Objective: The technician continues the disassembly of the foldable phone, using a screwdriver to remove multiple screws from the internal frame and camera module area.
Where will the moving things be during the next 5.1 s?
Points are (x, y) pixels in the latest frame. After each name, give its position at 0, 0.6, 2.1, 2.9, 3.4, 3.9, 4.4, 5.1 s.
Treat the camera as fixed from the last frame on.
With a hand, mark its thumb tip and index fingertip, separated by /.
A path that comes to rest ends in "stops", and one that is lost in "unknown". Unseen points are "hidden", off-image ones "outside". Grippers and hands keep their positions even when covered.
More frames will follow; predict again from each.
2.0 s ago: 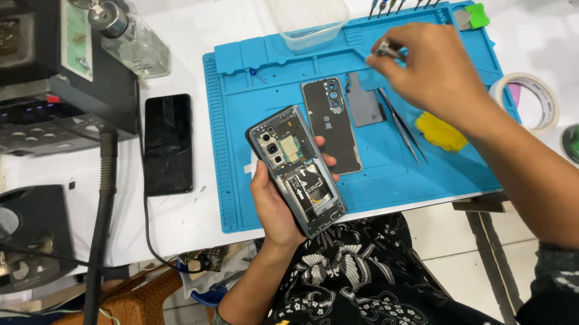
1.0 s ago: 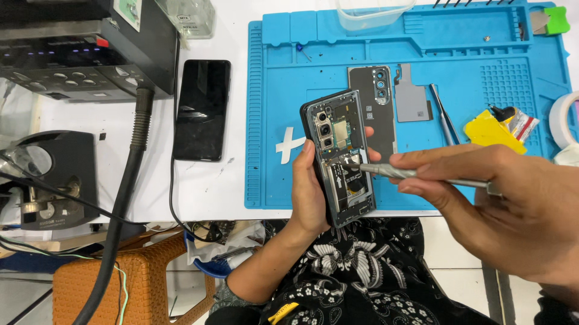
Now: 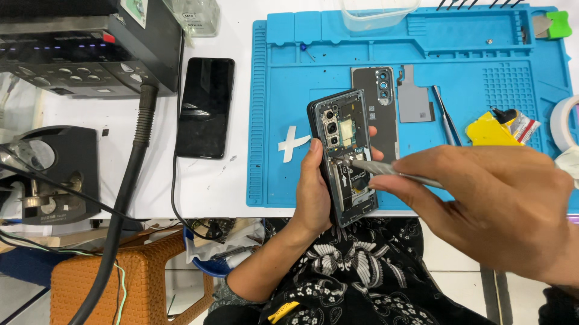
silver precision screwdriver: (394, 172) (384, 173) hidden hidden (358, 163) hidden hidden hidden
left hand: (317, 144)/(371, 136) (316, 141)/(370, 136) (316, 146)/(360, 134) (314, 146)/(350, 130) (313, 145)/(365, 134) (314, 145)/(349, 128) (315, 144)/(354, 128) (315, 143)/(358, 130)
right hand: (383, 201)/(402, 178) (379, 202)/(382, 167) (434, 171)/(421, 201) (445, 168)/(400, 180) (440, 173)/(429, 196) (429, 189)/(369, 138) (452, 180)/(399, 175) (457, 175)/(416, 182)

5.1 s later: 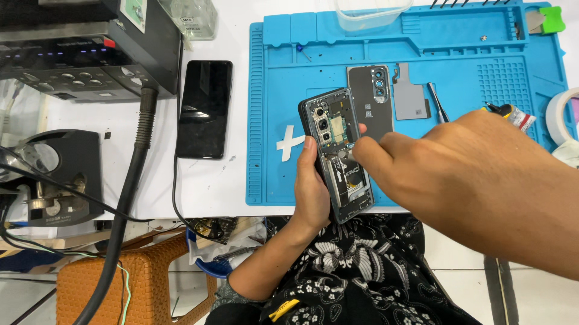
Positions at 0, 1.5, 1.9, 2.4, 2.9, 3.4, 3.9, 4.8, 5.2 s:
silver precision screwdriver: hidden (419, 143) (388, 152) (382, 150) (378, 153) (372, 150) stops
left hand: (311, 142)/(353, 129) (303, 138)/(363, 136) (307, 139)/(358, 133) (309, 139)/(360, 133) (313, 141)/(363, 136) (314, 140)/(365, 139) (316, 140)/(368, 140) (316, 143)/(364, 142) (317, 143)/(363, 136)
right hand: (451, 170)/(410, 178) (413, 166)/(410, 123) (413, 173)/(409, 164) (408, 162)/(400, 158) (391, 175)/(402, 160) (390, 174)/(384, 154) (397, 170)/(396, 162) (429, 162)/(421, 169) (392, 172)/(428, 170)

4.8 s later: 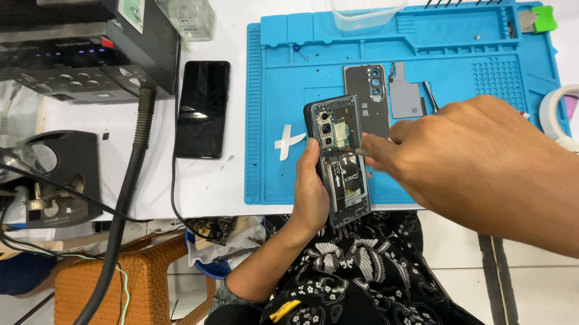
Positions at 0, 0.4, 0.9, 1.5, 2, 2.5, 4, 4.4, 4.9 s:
silver precision screwdriver: (361, 152) (365, 153) (364, 153) (366, 154) (366, 155) (368, 157) (380, 146) (397, 143) (417, 141)
left hand: (313, 145)/(360, 144) (314, 144)/(359, 137) (313, 145)/(353, 143) (313, 145)/(357, 137) (313, 145)/(358, 136) (313, 147)/(357, 145) (306, 143)/(360, 141) (294, 142)/(344, 131) (300, 145)/(351, 139)
right hand: (424, 163)/(415, 170) (388, 173)/(422, 170) (374, 183)/(412, 170) (388, 178)/(438, 180) (423, 165)/(433, 181) (388, 181)/(402, 158) (409, 169)/(390, 130) (420, 172)/(379, 142) (426, 164)/(398, 117)

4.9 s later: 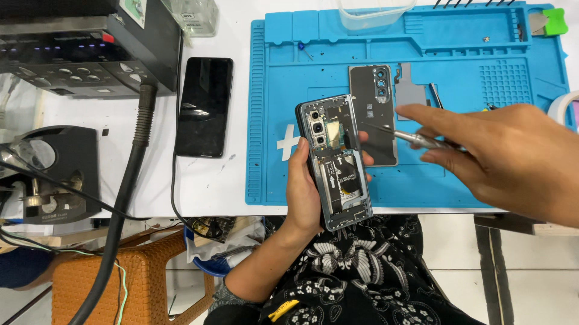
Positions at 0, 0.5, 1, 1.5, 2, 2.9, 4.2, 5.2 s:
silver precision screwdriver: (425, 141) (414, 154) (413, 161) (414, 161) (402, 164) (404, 163) (405, 166) hidden
left hand: (305, 143)/(357, 137) (307, 144)/(364, 141) (308, 144)/(369, 143) (312, 146)/(371, 145) (318, 148)/(369, 145) (321, 150)/(371, 146) (319, 151)/(371, 147) (300, 142)/(352, 131)
right hand: (434, 164)/(406, 115) (431, 173)/(419, 155) (426, 179)/(415, 160) (429, 180)/(416, 160) (421, 185)/(441, 175) (413, 178)/(467, 187) (408, 188)/(442, 174) (438, 175)/(390, 146)

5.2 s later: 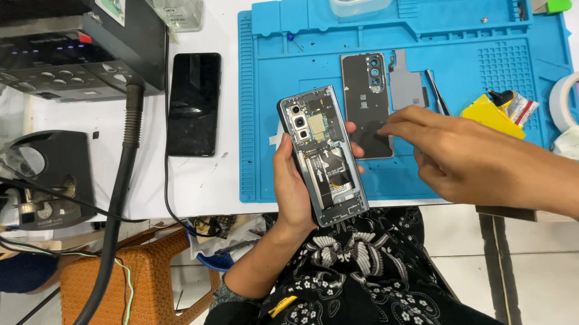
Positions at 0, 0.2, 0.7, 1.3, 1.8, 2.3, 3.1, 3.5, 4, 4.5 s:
opened foldable phone: (323, 156) (324, 156) (331, 159) (333, 161) (336, 158) stops
silver precision screwdriver: hidden hidden (419, 146) (430, 112) (357, 207) (352, 206) (352, 204) (354, 195) (431, 130) (425, 146)
left hand: (290, 138)/(343, 124) (290, 138)/(341, 124) (302, 139)/(362, 136) (305, 141)/(358, 135) (312, 144)/(356, 133) (314, 144)/(360, 136) (313, 144)/(362, 136) (318, 142)/(337, 161) (310, 140)/(366, 138) (313, 146)/(370, 143)
right hand: (434, 167)/(384, 137) (427, 166)/(378, 133) (419, 168)/(419, 137) (449, 124)/(425, 80) (335, 165)/(341, 152) (341, 165)/(340, 153) (338, 165)/(350, 156) (340, 165)/(330, 147) (425, 150)/(412, 118) (438, 165)/(426, 146)

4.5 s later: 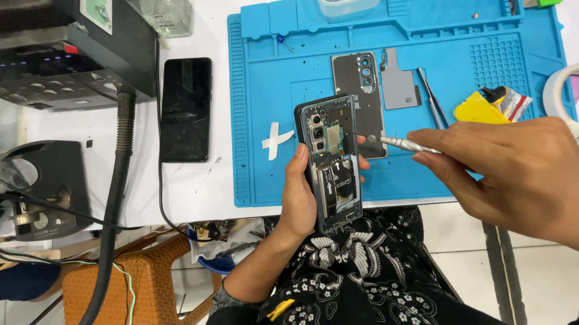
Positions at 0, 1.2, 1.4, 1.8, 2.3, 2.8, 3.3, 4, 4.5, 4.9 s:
silver precision screwdriver: (413, 146) (372, 137) (388, 140) (393, 140) (399, 143) (401, 143) (403, 145) hidden hidden (370, 155)
left hand: (302, 149)/(359, 144) (310, 147)/(360, 145) (309, 147)/(360, 148) (309, 148)/(360, 146) (309, 149)/(362, 147) (309, 149)/(360, 147) (309, 149)/(359, 146) (289, 142)/(342, 132) (293, 144)/(352, 139) (299, 146)/(341, 134)
right hand: (426, 165)/(414, 146) (439, 153)/(388, 135) (401, 160)/(447, 162) (406, 161)/(459, 158) (410, 162)/(440, 154) (410, 162)/(435, 146) (398, 180)/(394, 113) (463, 148)/(379, 94) (426, 166)/(373, 115) (350, 161)/(350, 153)

